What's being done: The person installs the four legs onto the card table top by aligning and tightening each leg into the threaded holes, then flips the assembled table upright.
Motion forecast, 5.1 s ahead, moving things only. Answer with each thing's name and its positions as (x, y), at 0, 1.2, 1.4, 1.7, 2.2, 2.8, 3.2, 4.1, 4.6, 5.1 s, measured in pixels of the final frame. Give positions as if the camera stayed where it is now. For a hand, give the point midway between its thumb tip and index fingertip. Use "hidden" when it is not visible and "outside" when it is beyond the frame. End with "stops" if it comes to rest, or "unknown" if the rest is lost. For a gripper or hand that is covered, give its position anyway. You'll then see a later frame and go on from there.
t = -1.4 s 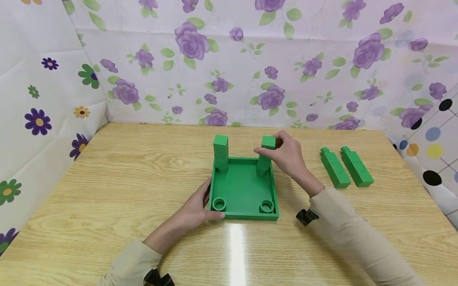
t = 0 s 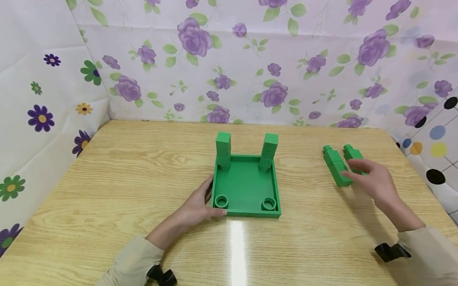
green square table leg: (336, 166) (333, 166) (331, 165) (331, 158) (317, 156) (290, 157) (278, 160) (231, 183) (221, 189) (219, 189)
right hand: (339, 165) (334, 174) (333, 171) (334, 164) (323, 163) (303, 153) (289, 145) (223, 167) (209, 180) (212, 181)

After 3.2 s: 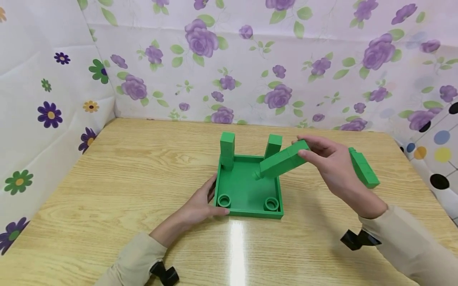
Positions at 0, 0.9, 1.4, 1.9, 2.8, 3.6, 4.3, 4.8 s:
green square table leg: (283, 160) (236, 182) (225, 188) stops
right hand: (294, 146) (228, 166) (214, 179) (216, 180) (218, 182) (212, 181) (219, 181) (218, 182)

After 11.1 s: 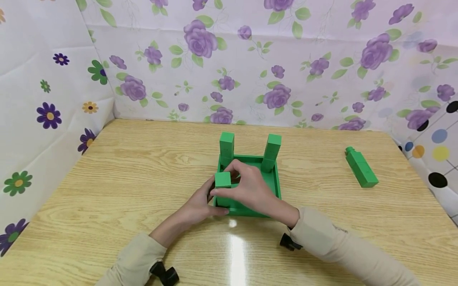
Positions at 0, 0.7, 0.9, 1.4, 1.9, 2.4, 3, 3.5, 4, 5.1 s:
right hand: (216, 185) (213, 179) (216, 179) (216, 184) (217, 183) (225, 183) (297, 164) (357, 158) (362, 170) (363, 166)

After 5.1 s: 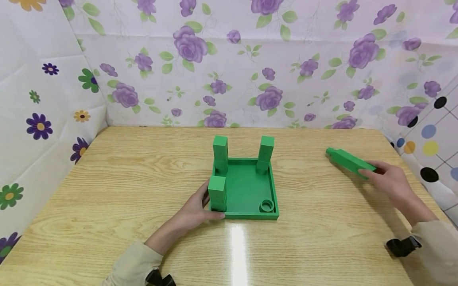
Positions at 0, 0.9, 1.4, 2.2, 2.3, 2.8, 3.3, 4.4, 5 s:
green square table leg: (351, 163) (325, 157) (312, 166) (279, 185) (277, 188) (270, 193) stops
right hand: (356, 164) (338, 157) (326, 154) (281, 169) (277, 172) (264, 184) (265, 180) (268, 183) (264, 184)

